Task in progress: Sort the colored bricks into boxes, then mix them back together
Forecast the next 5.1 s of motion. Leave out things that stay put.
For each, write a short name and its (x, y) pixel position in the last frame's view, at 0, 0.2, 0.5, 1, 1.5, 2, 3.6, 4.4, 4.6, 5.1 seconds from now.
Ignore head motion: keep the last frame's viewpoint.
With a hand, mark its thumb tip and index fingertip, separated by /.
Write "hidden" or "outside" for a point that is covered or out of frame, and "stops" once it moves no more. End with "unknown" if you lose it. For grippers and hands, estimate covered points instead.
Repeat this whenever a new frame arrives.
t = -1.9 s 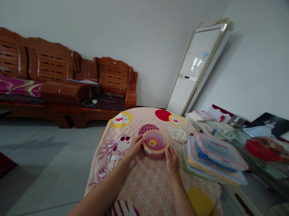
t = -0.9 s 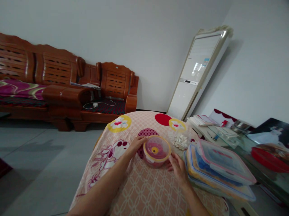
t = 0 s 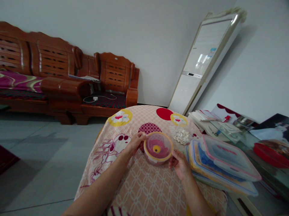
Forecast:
round translucent pink container: (158, 153) (157, 154) (158, 154) (159, 154) (166, 152) (176, 147) stops
round lid with orange rim: (158, 147) (158, 147) (159, 147) (160, 147) (168, 145) (177, 142) (178, 142) (173, 140) (164, 145) (140, 109)
bunch of red bricks: (158, 151) (158, 151) (158, 151) (159, 151) (166, 150) (176, 146) stops
left hand: (149, 135)/(143, 138) (149, 136)/(144, 139) (149, 135)/(144, 139) (149, 136)/(146, 139) (156, 135)/(153, 138) (164, 134)/(162, 138) unknown
right hand: (173, 151)/(173, 156) (173, 151)/(175, 156) (174, 151)/(174, 157) (176, 150)/(174, 156) (164, 166)/(166, 174) (169, 163)/(169, 171) (182, 151)/(174, 158) (178, 155)/(171, 162) (172, 157)/(167, 165) (165, 158)/(162, 164)

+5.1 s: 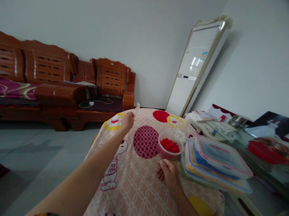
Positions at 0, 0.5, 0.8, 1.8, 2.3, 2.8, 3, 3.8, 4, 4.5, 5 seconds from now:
round translucent pink container: (170, 148) (170, 148) (170, 148) (158, 145) (155, 139) (152, 134) (152, 125) (167, 116) (168, 116) (168, 116) (161, 120)
round lid with orange rim: (136, 112) (139, 118) stops
bunch of red bricks: (170, 146) (170, 146) (170, 146) (160, 150) (155, 142) (156, 146) stops
left hand: (133, 119)/(134, 117) (138, 126)/(139, 123) (152, 130)/(154, 126) (152, 131)/(149, 137) (147, 130)/(149, 131) (146, 127)/(149, 127) (145, 120)/(147, 121) (170, 122)/(172, 121) (169, 121)/(171, 121) (170, 122)/(171, 122) (160, 121)/(161, 121)
right hand: (161, 161)/(159, 167) (160, 161)/(159, 169) (160, 161)/(159, 168) (170, 161)/(166, 169) (170, 161)/(165, 168) (169, 161)/(165, 169) (169, 160)/(165, 169) (167, 162)/(163, 171) stops

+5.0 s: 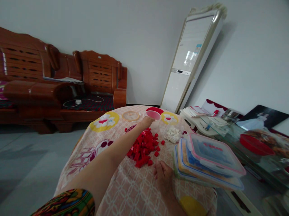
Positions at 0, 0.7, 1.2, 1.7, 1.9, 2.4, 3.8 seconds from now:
clear rectangular plastic box: (173, 133) (173, 133) (173, 133) (173, 133) (173, 133) (173, 133) (136, 196)
clear rectangular plastic lid: (173, 130) (173, 130) (173, 130) (173, 130) (173, 130) (173, 130) (136, 193)
bunch of white bricks: (173, 135) (173, 135) (173, 135) (173, 135) (173, 135) (173, 135) (136, 195)
left hand: (153, 119)/(154, 119) (155, 142)/(157, 134) (150, 158)/(154, 143) (142, 125)/(142, 122) (142, 128)/(144, 128) (138, 129)/(140, 128) (128, 167)/(124, 169)

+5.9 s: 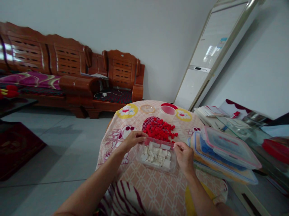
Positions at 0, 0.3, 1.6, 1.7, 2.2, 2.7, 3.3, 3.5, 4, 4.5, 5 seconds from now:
clear rectangular plastic lid: (157, 154) (158, 155) (158, 155) (159, 155) (158, 156) (159, 156) (156, 154) (156, 155) (158, 153) (156, 153) (138, 132)
left hand: (147, 139)/(148, 138) (146, 140)/(147, 139) (145, 141)/(147, 138) (145, 140)/(148, 138) (147, 144)/(147, 135) (146, 143)/(147, 134) (140, 135)/(146, 132) (140, 130)/(148, 129) (136, 126)/(146, 130) (137, 126)/(146, 132) (127, 120)/(132, 131)
right hand: (175, 145)/(174, 148) (173, 145)/(173, 146) (174, 145)/(174, 147) (174, 145)/(175, 148) (175, 145)/(176, 147) (175, 149)/(175, 147) (173, 154)/(172, 154) (170, 160)/(171, 164) (169, 163)/(167, 161) (169, 162)/(164, 159) (166, 162)/(162, 158)

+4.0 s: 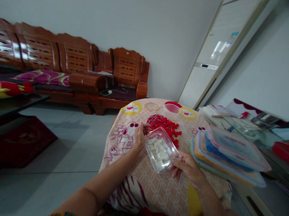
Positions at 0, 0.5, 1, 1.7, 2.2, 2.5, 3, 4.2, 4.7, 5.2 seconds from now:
clear rectangular plastic box: (161, 152) (159, 153) (160, 153) (160, 152) (160, 152) (160, 152) (158, 152) (169, 122) (171, 124) (180, 122)
clear rectangular plastic lid: (162, 149) (160, 149) (142, 128) (133, 110) hidden hidden hidden hidden hidden hidden
bunch of white bricks: (159, 152) (158, 153) (159, 153) (159, 153) (159, 153) (159, 153) (158, 152) (167, 125) (168, 126) (172, 127)
left hand: (140, 123)/(150, 127) (141, 123)/(149, 129) (131, 117)/(136, 127) (136, 111)/(135, 112) (149, 110)/(152, 108) (149, 115)/(151, 111) (144, 124)/(145, 124) (144, 126)/(146, 126) (153, 124)/(156, 124) (171, 134)/(172, 134)
right hand: (172, 160)/(170, 158) (173, 159)/(167, 156) (169, 158)/(165, 155) (178, 150)/(175, 156) (178, 150)/(174, 155) (179, 150)/(175, 150) (169, 165)/(169, 166) (179, 132)/(175, 134) (183, 134)/(179, 137) (189, 137)/(184, 139)

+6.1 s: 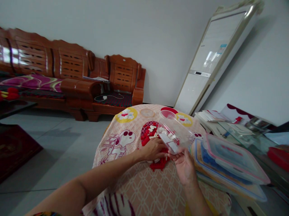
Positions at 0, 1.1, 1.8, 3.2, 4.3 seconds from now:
clear rectangular plastic box: (174, 135) (168, 142) (175, 143) (188, 126) hidden
bunch of white bricks: (166, 138) (163, 143) (162, 139) stops
pink-lidded box of blue bricks: (233, 160) (233, 160) (233, 160) (233, 160) (187, 140)
left hand: (168, 157)/(169, 152) (160, 143)/(163, 141) (170, 142)/(172, 138) (187, 126)/(188, 123) (167, 126)/(164, 128)
right hand: (186, 150)/(180, 152) (177, 154)/(174, 156) (178, 154)/(178, 146) (171, 157)/(172, 145) (172, 160)/(169, 151)

